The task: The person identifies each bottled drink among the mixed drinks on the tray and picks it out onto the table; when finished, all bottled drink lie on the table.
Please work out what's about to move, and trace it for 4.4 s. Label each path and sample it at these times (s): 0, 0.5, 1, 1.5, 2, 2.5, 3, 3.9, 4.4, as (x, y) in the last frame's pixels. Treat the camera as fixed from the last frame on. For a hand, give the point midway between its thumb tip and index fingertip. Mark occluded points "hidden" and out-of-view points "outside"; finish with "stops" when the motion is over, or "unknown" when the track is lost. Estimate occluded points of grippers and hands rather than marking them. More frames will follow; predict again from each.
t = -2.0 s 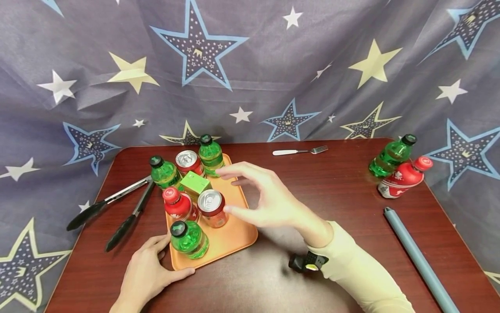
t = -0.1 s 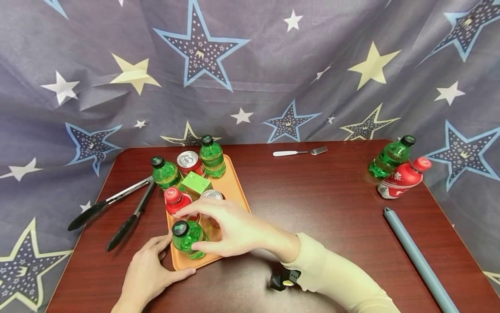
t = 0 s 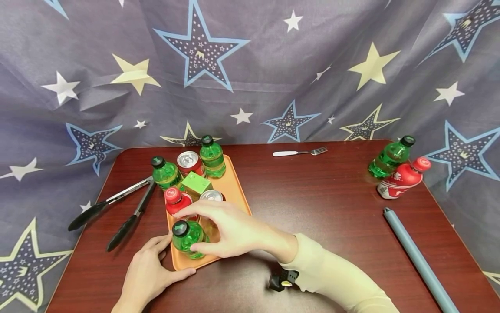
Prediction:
green soda bottle with black cap: (189, 238) (189, 238) (188, 238) (189, 241) (192, 239) (199, 234) (211, 226) (226, 218) (234, 213)
right hand: (179, 232) (176, 235) (175, 241) (177, 245) (180, 243) (187, 237) (197, 230) (212, 220) (221, 215)

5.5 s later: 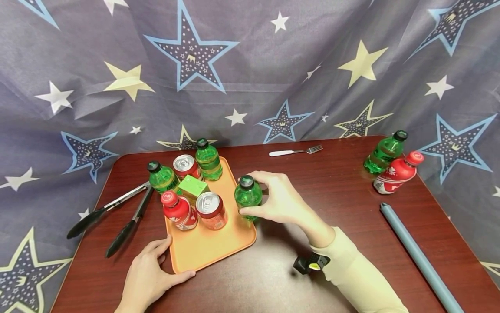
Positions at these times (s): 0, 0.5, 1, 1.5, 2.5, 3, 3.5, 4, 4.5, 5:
green soda bottle with black cap: (248, 197) (256, 192) (264, 187) (272, 183) (288, 177) (298, 173) (310, 169) (319, 165) (330, 162) (341, 159)
right hand: (236, 198) (244, 192) (251, 187) (260, 181) (277, 174) (287, 170) (299, 164) (309, 160) (321, 157) (331, 153)

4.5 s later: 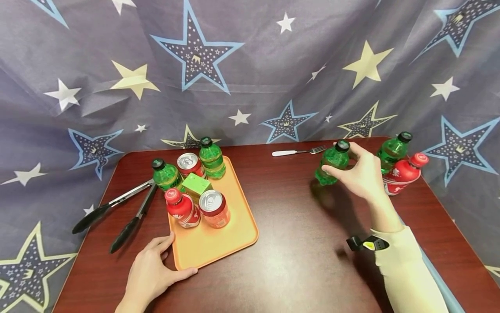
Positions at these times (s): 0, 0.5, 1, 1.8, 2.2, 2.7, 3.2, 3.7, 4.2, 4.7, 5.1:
green soda bottle with black cap: (334, 163) (343, 161) (349, 155) (359, 151) (361, 151) (361, 149) (359, 148) (359, 150) (359, 152) (358, 156) (358, 156)
right hand: (324, 158) (335, 154) (347, 150) (358, 146) (360, 144) (359, 144) (357, 145) (357, 145) (359, 147) (363, 130) (333, 122)

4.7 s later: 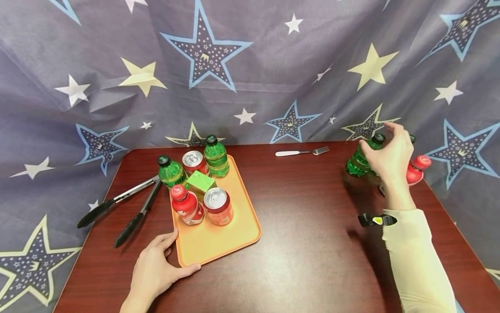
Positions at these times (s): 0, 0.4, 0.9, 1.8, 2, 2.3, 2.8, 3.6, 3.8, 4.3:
right hand: (367, 132) (337, 123) (303, 126) (269, 138) (258, 143) (242, 149) (217, 165) (178, 191) (174, 195) (173, 198)

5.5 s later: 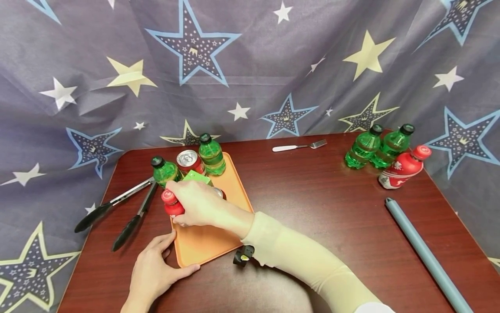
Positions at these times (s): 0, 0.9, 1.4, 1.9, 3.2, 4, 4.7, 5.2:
red bottle with red cap: (176, 206) (169, 186) (187, 162) (216, 148) (264, 144) (296, 142) (330, 141) (337, 141)
right hand: (169, 206) (158, 185) (175, 157) (205, 143) (253, 139) (288, 135) (323, 133) (331, 132)

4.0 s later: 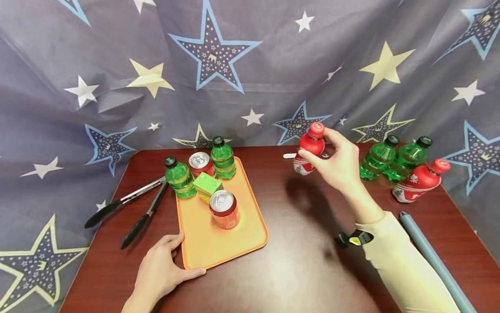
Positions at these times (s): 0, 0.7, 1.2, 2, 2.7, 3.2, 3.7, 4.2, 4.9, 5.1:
red bottle with red cap: (309, 149) (345, 148) (352, 149) (355, 150) (355, 152) (354, 155) (353, 155) stops
right hand: (302, 141) (338, 140) (346, 140) (348, 142) (347, 144) (347, 147) stops

